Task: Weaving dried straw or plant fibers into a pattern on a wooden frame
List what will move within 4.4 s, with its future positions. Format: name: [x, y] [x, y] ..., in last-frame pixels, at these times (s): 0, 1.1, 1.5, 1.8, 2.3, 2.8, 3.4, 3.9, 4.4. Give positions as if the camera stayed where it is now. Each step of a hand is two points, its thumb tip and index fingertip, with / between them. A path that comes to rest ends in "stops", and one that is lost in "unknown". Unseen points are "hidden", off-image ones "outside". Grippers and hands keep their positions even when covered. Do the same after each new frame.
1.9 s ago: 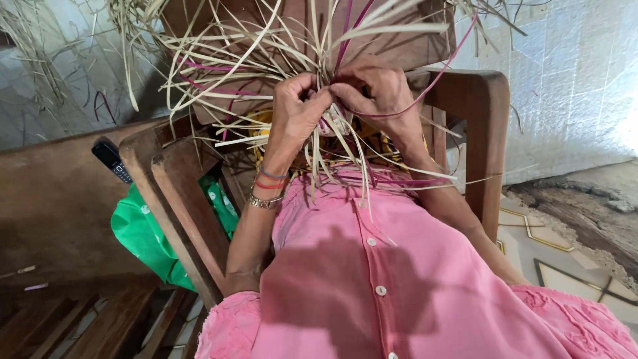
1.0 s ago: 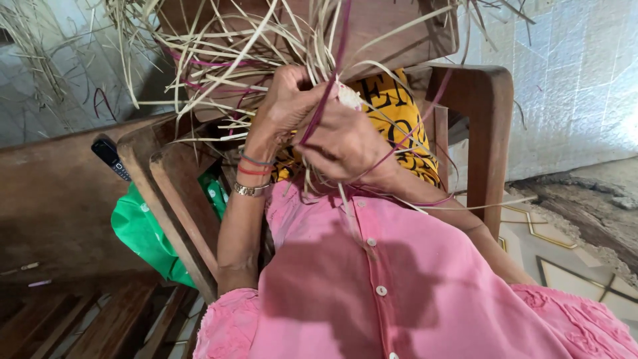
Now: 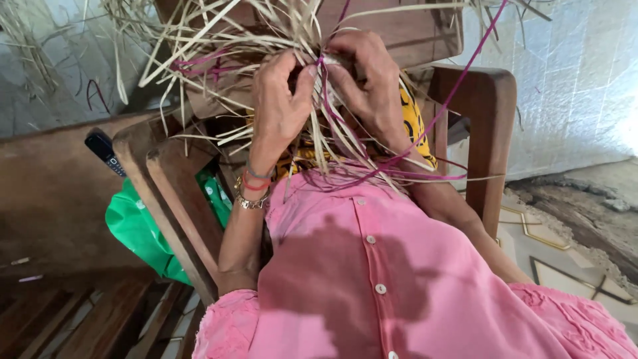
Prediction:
cream and magenta woven straw piece with loose strands: [323, 68] [332, 44] [325, 44] [323, 41] [312, 31] [293, 35] [295, 47] [308, 51] [317, 46]
left hand: [309, 67]/[297, 80] [302, 82]/[304, 58] [301, 87]/[297, 65] [302, 86]/[294, 63] [290, 66]/[297, 76] [289, 84]/[279, 60] [299, 68]/[296, 70] [309, 77]/[307, 64] [323, 53]/[316, 46]
right hand: [330, 65]/[329, 47] [328, 47]/[338, 12] [323, 60]/[343, 13] [348, 56]/[358, 45] [302, 71]/[299, 58] [290, 52]/[280, 48] [317, 60]/[300, 47] [325, 57]/[332, 57] [325, 49]/[309, 33]

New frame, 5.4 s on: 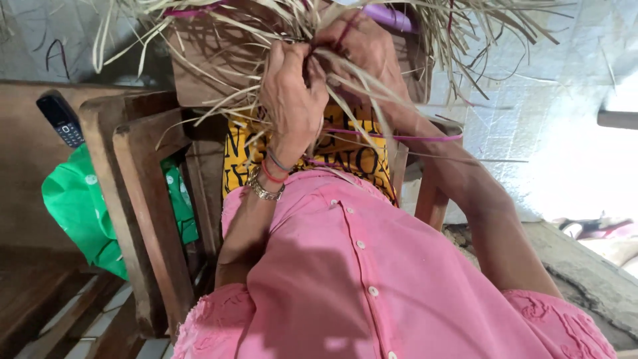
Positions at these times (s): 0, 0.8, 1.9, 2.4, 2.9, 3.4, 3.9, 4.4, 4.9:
cream and magenta woven straw piece with loose strands: [313, 48] [315, 61] [313, 65] [316, 61] [321, 67] [317, 76] [324, 82] [316, 76] [313, 79]
left hand: [308, 63]/[307, 52] [303, 65]/[299, 58] [304, 62]/[311, 60] [311, 80]/[305, 68] [312, 72]/[305, 79] [307, 69]/[309, 77] [316, 76]/[303, 96] [324, 76]/[327, 76] [309, 72]/[307, 80]
right hand: [314, 50]/[313, 47] [327, 60]/[322, 64] [326, 73]/[324, 54] [327, 55]/[314, 47] [325, 51]/[320, 46] [325, 79]/[328, 78] [415, 16]/[404, 51] [318, 72]/[324, 68] [306, 117]/[300, 102]

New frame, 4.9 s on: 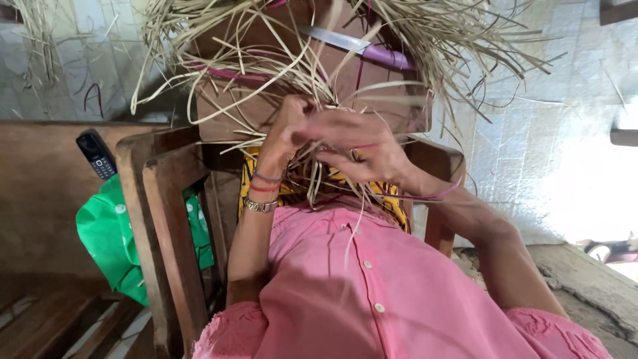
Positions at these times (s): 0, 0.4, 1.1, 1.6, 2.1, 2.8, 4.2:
cream and magenta woven straw piece with loose strands: [321, 116] [325, 119] [319, 97] [317, 106] [319, 109] [313, 108] [326, 104]
left hand: [318, 108]/[317, 115] [327, 122]/[319, 130] [313, 91]/[312, 103] [309, 110]/[304, 124] [308, 119]/[312, 119] [306, 126]/[307, 119] [322, 115]/[327, 111]
right hand: [314, 152]/[309, 140] [344, 126]/[333, 117] [333, 110]/[326, 97] [328, 108]/[326, 108] [341, 103]/[336, 90] [328, 129]/[313, 111] [334, 126]/[337, 116]

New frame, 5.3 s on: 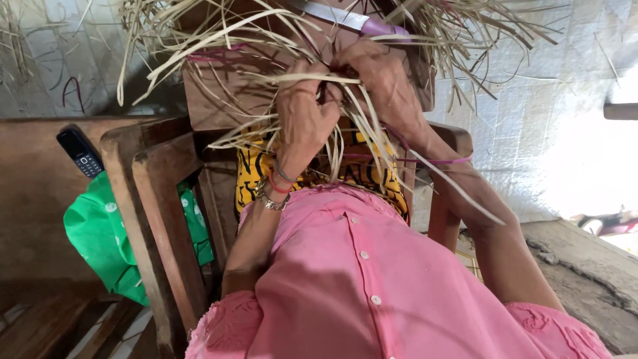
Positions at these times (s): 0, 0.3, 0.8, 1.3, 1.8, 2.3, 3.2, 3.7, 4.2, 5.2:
cream and magenta woven straw piece with loose strands: [331, 80] [332, 85] [334, 87] [301, 123] [287, 152] [290, 151] [298, 155] [298, 157] [301, 156] [311, 163]
left hand: [331, 89]/[324, 69] [323, 79]/[328, 82] [325, 86]/[326, 86] [295, 131]/[298, 129] [288, 170]/[287, 163] [292, 166]/[292, 159] [299, 166]/[299, 165] [298, 165]/[293, 166] [300, 165]/[300, 157] [306, 167]/[304, 174]
right hand: [342, 68]/[337, 62] [351, 84]/[345, 86] [341, 96]/[341, 94] [304, 137]/[304, 125] [289, 152]/[290, 150] [290, 155]/[291, 153] [299, 158]/[297, 152] [312, 156]/[321, 158] [309, 173]/[305, 148] [332, 179]/[339, 188]

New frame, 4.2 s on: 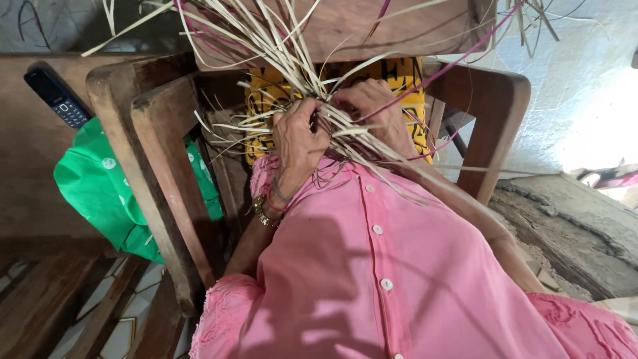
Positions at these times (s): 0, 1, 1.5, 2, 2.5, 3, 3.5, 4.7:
left hand: [322, 119]/[322, 110] [326, 121]/[323, 128] [328, 121]/[323, 105] [326, 114]/[313, 87] [330, 109]/[319, 106] [338, 114]/[328, 121] [328, 108]/[317, 121] [319, 126]/[317, 123]
right hand: [344, 130]/[334, 99] [384, 139]/[388, 149] [345, 146]/[320, 131] [375, 140]/[362, 133] [333, 108]/[336, 110] [318, 157]/[315, 155] [307, 166]/[303, 167] [332, 147]/[324, 144]

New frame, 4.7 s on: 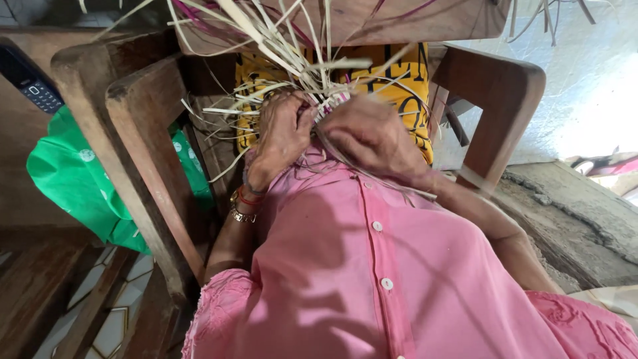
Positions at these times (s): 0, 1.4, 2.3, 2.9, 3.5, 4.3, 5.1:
cream and magenta woven straw piece with loose strands: [325, 104] [325, 101] [296, 102] [301, 108] [300, 102] [305, 103] [310, 89]
left hand: [315, 112]/[313, 108] [320, 109]/[317, 101] [277, 106]/[273, 109] [297, 113]/[296, 107] [302, 119]/[299, 113] [298, 113]/[302, 103] [309, 114]/[311, 113]
right hand: [330, 138]/[321, 135] [331, 112]/[323, 107] [301, 97]/[304, 102] [306, 131]/[300, 111] [303, 119]/[300, 104] [307, 108]/[310, 107] [311, 85]/[318, 85]

